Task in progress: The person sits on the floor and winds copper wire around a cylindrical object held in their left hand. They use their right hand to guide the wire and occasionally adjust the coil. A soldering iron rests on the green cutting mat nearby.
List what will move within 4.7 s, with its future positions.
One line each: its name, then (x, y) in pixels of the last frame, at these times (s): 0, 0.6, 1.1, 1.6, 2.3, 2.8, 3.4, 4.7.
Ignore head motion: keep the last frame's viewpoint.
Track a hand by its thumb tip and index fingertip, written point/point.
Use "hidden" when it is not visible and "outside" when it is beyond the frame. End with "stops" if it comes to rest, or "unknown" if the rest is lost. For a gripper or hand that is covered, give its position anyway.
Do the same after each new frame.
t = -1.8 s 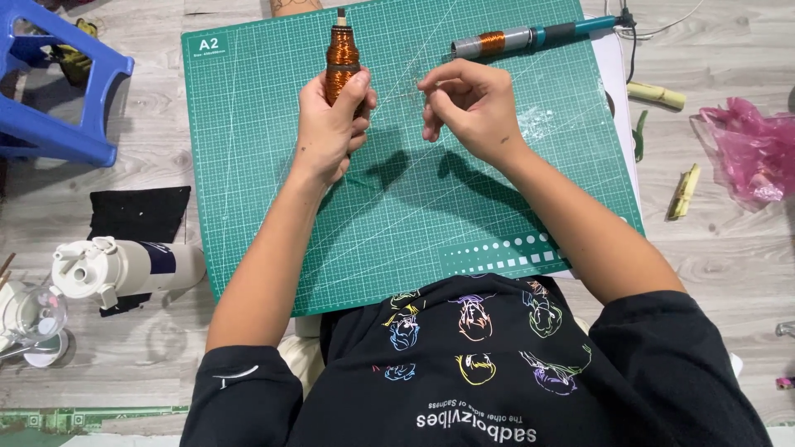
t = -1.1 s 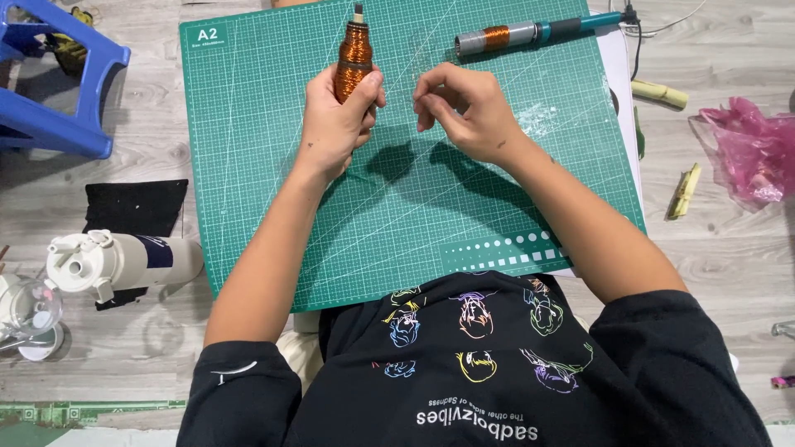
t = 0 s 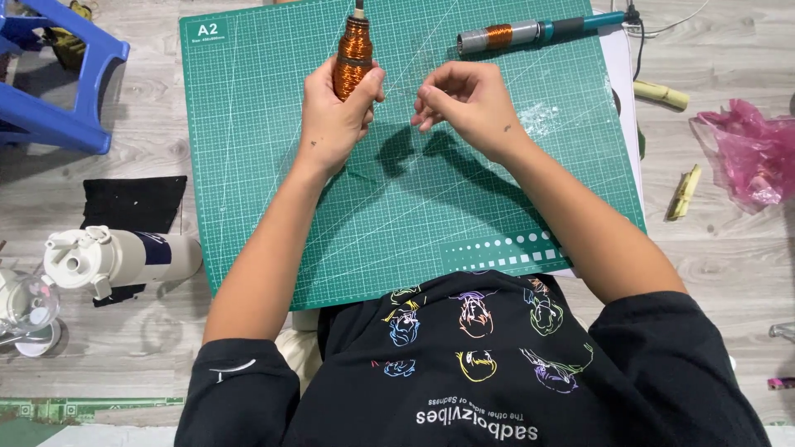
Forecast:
copper wire spool: (353, 67) (351, 66) (343, 62) (340, 62) (343, 64) (345, 65) (334, 61) (337, 64)
left hand: (381, 73)/(378, 67) (381, 70)/(377, 65) (372, 66)/(369, 59) (370, 64)/(365, 57) (371, 67)/(368, 65) (372, 67)/(370, 65) (362, 61)/(358, 57) (366, 65)/(362, 65)
right hand: (422, 93)/(419, 97) (423, 86)/(419, 88) (426, 99)/(419, 92) (424, 115)/(430, 95) (415, 126)/(424, 118) (419, 131)/(427, 124) (425, 97)/(422, 98) (420, 110)/(424, 100)

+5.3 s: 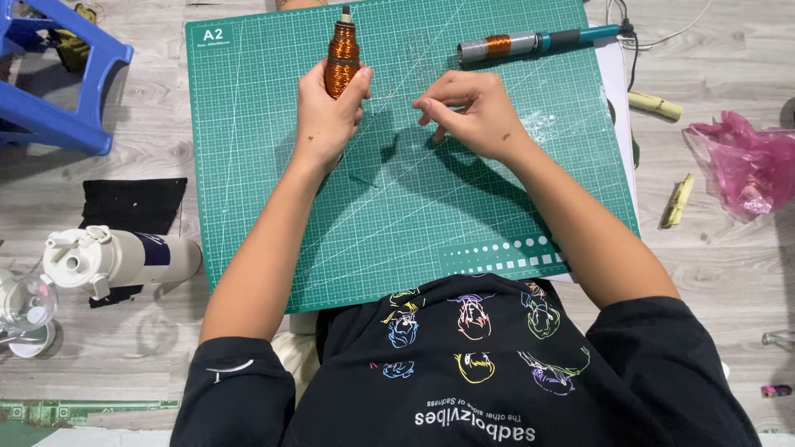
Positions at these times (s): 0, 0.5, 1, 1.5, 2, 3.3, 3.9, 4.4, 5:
left hand: (369, 71)/(366, 72) (368, 72)/(364, 71) (369, 72)/(365, 71) (369, 74)/(365, 74) (373, 78)/(368, 79) (363, 71)/(360, 73) (361, 71)/(357, 72) (359, 69)/(353, 70) (355, 69)/(348, 74)
right hand: (418, 108)/(416, 110) (418, 118)/(422, 114) (419, 133)/(421, 121) (419, 142)/(414, 135) (418, 168)/(398, 167) (418, 118)/(416, 106) (423, 120)/(415, 116) (423, 112)/(411, 107) (423, 112)/(418, 113)

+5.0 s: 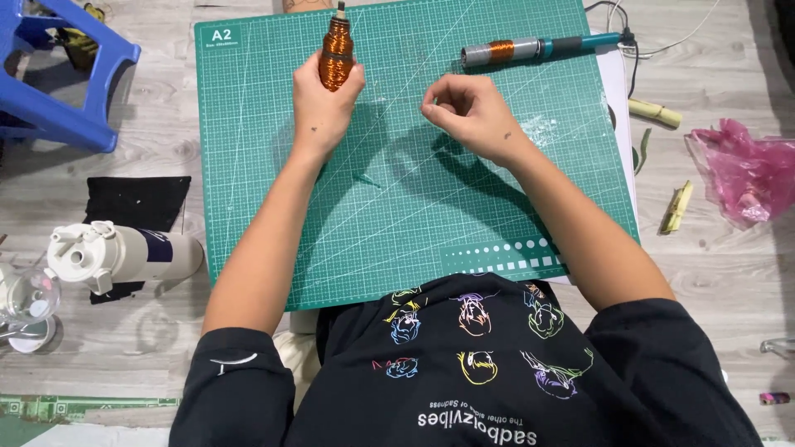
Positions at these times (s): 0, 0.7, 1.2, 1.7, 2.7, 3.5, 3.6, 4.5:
right hand: (428, 110)/(423, 111) (431, 105)/(424, 108) (437, 93)/(454, 120) (439, 90)/(439, 77) (441, 93)/(459, 116) (456, 92)/(465, 100) (458, 98)/(481, 108) (455, 117)/(433, 102)

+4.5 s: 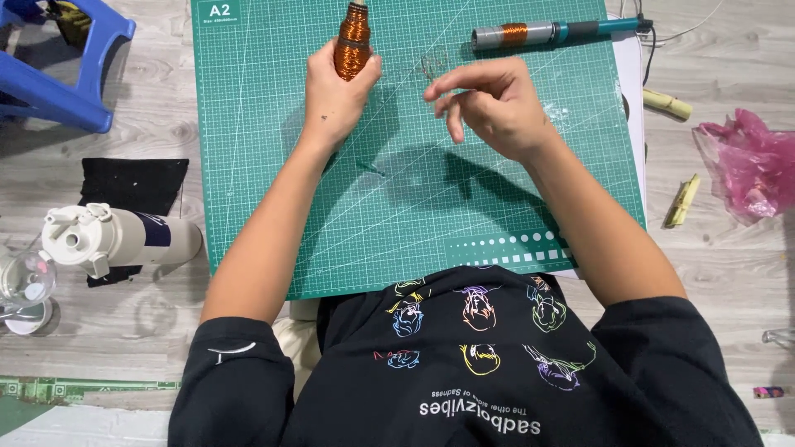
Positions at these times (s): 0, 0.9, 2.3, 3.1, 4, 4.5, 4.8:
copper wire spool: (352, 52) (303, 31) (231, 17) (377, 67) (403, 102) (424, 169) (424, 148)
left hand: (378, 59)/(370, 63) (342, 35)/(331, 24) (266, 25)/(259, 25) (394, 84)/(401, 76) (387, 112)/(407, 98) (407, 174)/(419, 128) (426, 148)/(422, 115)
right hand: (465, 107)/(443, 90) (506, 72)/(514, 87) (487, 135)/(480, 139) (420, 108)/(412, 73) (428, 121)/(423, 110) (433, 125)/(438, 121) (431, 125)/(433, 122)

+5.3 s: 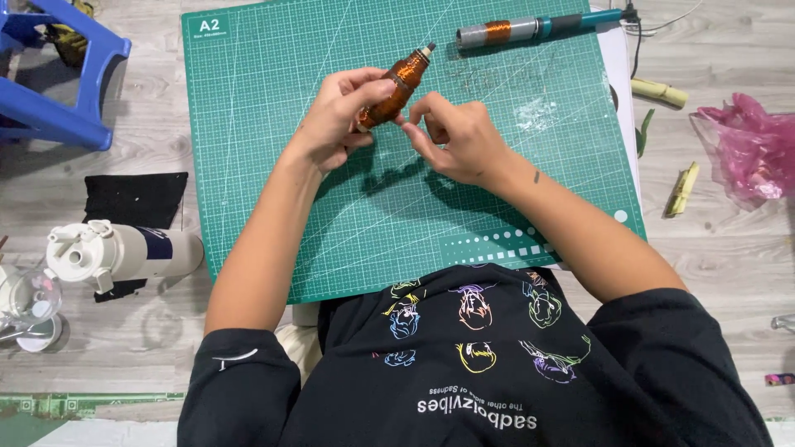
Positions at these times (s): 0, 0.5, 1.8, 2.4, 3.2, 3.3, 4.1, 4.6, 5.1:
copper wire spool: (391, 92) (409, 87) (402, 119) (397, 132) (410, 143) (410, 143) (415, 137) (398, 108) (389, 103)
left hand: (391, 88)/(403, 81) (414, 103)/(422, 77) (380, 77)/(408, 113) (415, 150)/(409, 149) (410, 167)/(418, 131) (413, 168)/(416, 135) (419, 160)/(433, 93) (419, 119)/(414, 93) (408, 116)/(403, 89)
right hand: (410, 129)/(414, 121) (418, 112)/(438, 97) (418, 132)/(405, 93) (400, 141)/(402, 115) (430, 120)/(434, 112) (429, 121)/(434, 111) (439, 110)/(443, 96) (431, 112)/(426, 125) (427, 122)/(416, 120)

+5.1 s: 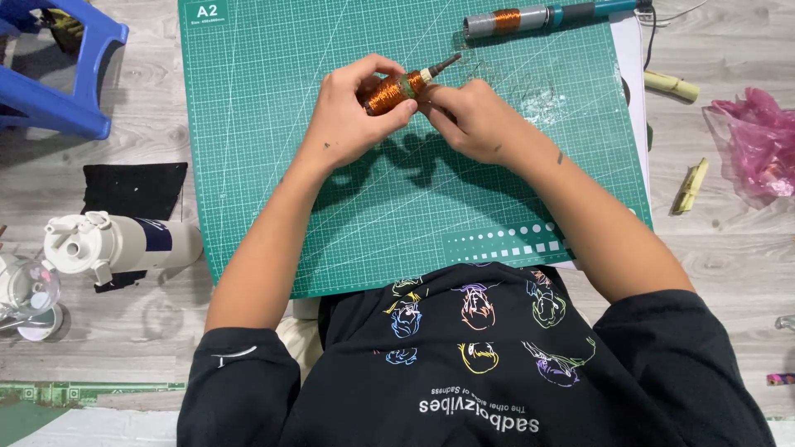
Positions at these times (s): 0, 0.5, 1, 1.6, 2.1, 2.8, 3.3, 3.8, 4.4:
copper wire spool: (390, 93) (388, 91) (386, 90) (379, 83) (379, 83) (377, 89) (382, 105) (388, 118) (410, 140)
left hand: (410, 107)/(405, 79) (405, 109)/(404, 71) (410, 102)/(401, 76) (400, 90)/(395, 72) (395, 87)/(391, 75) (398, 95)/(386, 80) (400, 114)/(392, 104) (402, 126)/(401, 119) (416, 158)/(419, 132)
right hand: (430, 113)/(418, 111) (427, 117)/(421, 114) (426, 119)/(422, 117) (424, 122)/(414, 120) (421, 128)/(412, 124) (420, 130)/(418, 126) (424, 117)/(419, 117) (429, 106)/(417, 117) (436, 109)/(428, 110)

